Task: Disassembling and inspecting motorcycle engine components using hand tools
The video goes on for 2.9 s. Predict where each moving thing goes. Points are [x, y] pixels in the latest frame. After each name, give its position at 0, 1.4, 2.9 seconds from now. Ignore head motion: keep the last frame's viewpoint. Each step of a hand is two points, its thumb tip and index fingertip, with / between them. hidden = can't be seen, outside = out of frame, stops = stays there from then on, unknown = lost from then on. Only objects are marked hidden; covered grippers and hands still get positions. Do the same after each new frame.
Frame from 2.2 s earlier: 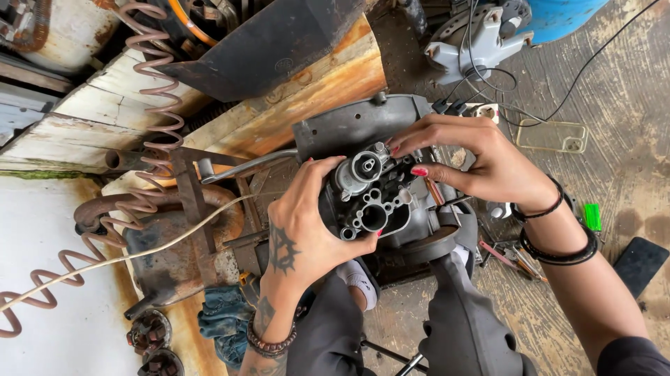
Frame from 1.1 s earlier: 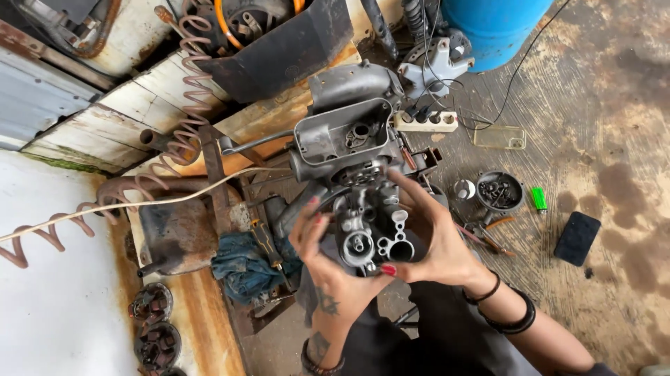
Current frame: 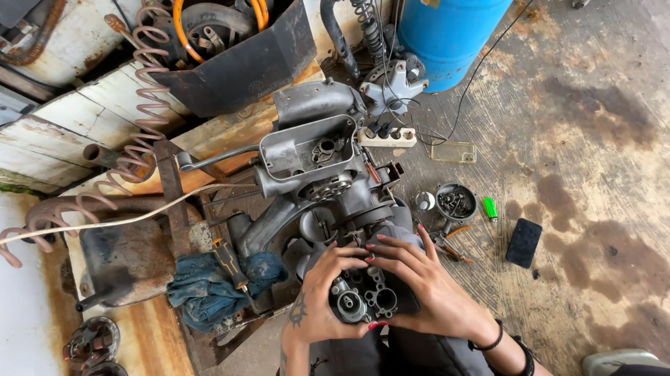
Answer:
grey metal carburetor: [363, 289] [372, 271] [355, 290]
left hand: [377, 322]/[368, 265] [383, 302]/[359, 258] [341, 301]/[333, 276]
right hand: [377, 322]/[367, 261] [386, 306]/[383, 253] [434, 230]/[433, 226]

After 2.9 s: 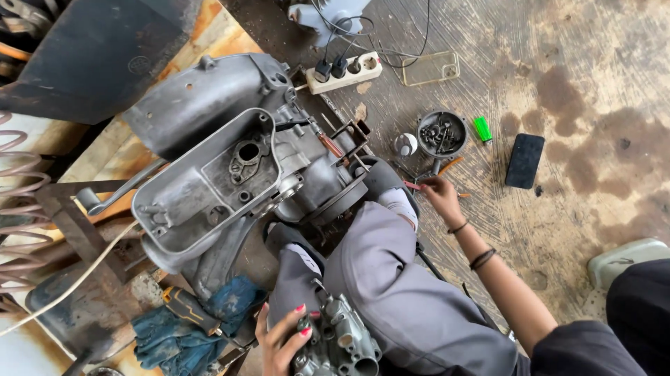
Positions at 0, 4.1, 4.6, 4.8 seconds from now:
right hand: [423, 186]/[420, 181] [445, 124]/[441, 120] [442, 137]/[434, 135] [432, 135]/[424, 133]

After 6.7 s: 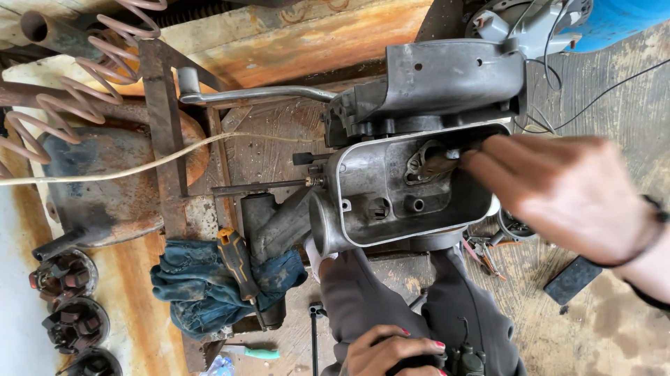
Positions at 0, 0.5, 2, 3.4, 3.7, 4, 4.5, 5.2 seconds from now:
grey metal carburetor: [459, 360] [458, 359] outside outside outside outside outside outside
left hand: [418, 364]/[444, 371] [416, 362]/[442, 367] outside outside outside outside outside outside
right hand: [496, 146]/[494, 173] [478, 146]/[473, 165] outside outside outside outside outside outside

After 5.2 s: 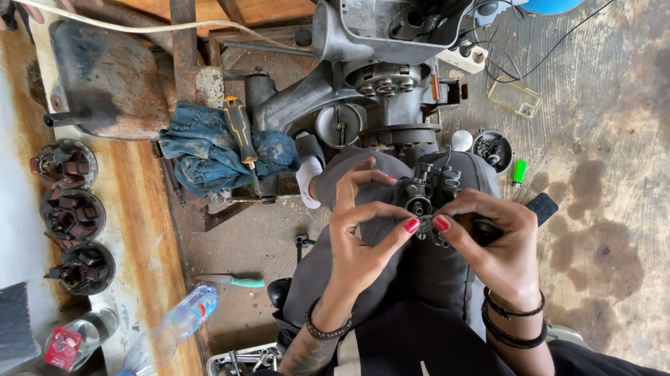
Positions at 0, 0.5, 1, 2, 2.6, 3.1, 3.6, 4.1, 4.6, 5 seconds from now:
small round filter ring: [425, 221] [427, 249] [425, 234] [424, 229] [425, 221] [426, 218] [429, 228] [431, 234] [431, 221] [427, 229]
dark round metal cap: [485, 230] [472, 242] [473, 232] [468, 233] [482, 233] [488, 228] [489, 232] [491, 233] [488, 235] [486, 240]
left hand: [418, 221]/[412, 219] [420, 244]/[417, 244] [415, 232]/[412, 230] [421, 231]/[413, 232] [417, 227]/[413, 218] [419, 219]/[417, 215] [425, 227]/[417, 227] [427, 235]/[419, 235] [424, 227]/[421, 224] [421, 228]/[417, 227]
right hand: [431, 213]/[433, 222] [445, 241]/[435, 247] [441, 228]/[430, 229] [436, 225]/[427, 231] [432, 222]/[426, 224] [436, 217]/[437, 210] [438, 228]/[448, 213] [443, 239]/[449, 216] [434, 222]/[440, 215] [432, 236]/[442, 220]

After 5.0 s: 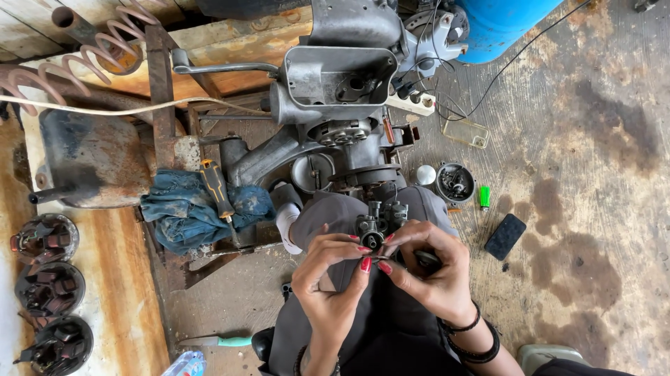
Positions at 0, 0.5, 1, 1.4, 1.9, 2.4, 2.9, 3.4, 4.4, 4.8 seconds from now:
left hand: [369, 256]/[367, 256] [372, 270]/[362, 252] [370, 272]/[361, 250] [368, 260]/[358, 247] [371, 270]/[361, 248] [372, 266]/[357, 251] [373, 267]/[362, 248] [372, 267]/[359, 251] [365, 254]/[368, 248] [364, 255]/[359, 243]
right hand: [382, 262]/[389, 247] [390, 271]/[394, 242] [388, 271]/[394, 240] [385, 258]/[391, 244] [388, 267]/[394, 243] [390, 274]/[398, 243] [386, 261]/[395, 236] [389, 269]/[399, 243] [378, 254]/[380, 250] [384, 253]/[379, 239]

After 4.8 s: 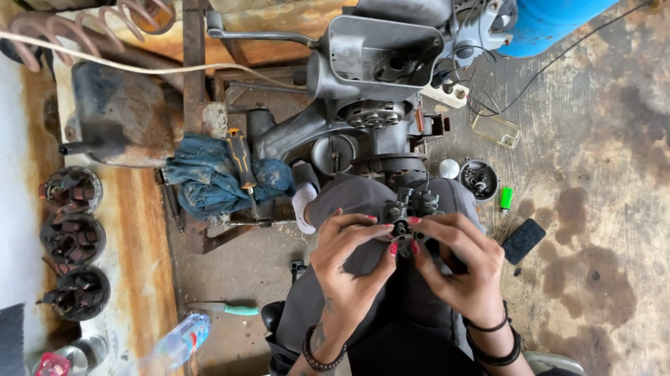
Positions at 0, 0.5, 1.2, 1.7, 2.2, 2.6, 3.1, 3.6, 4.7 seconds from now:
dark round metal cap: [452, 258] hidden hidden hidden hidden hidden [454, 243] [450, 246] [441, 245]
left hand: [394, 241]/[391, 227] [379, 229]/[382, 222] [393, 228]/[388, 217] [391, 227]/[388, 221] [392, 226]/[390, 225] [387, 227]/[387, 221] [389, 228]/[384, 215] [391, 231]/[389, 212] [392, 226]/[383, 203]
right hand: [414, 241]/[412, 226] [406, 245]/[403, 217] [405, 242]/[400, 216] [402, 242]/[398, 214] [404, 239]/[403, 215] [406, 239]/[405, 216] [405, 232]/[406, 228] [405, 225]/[407, 228] [400, 225]/[406, 233]

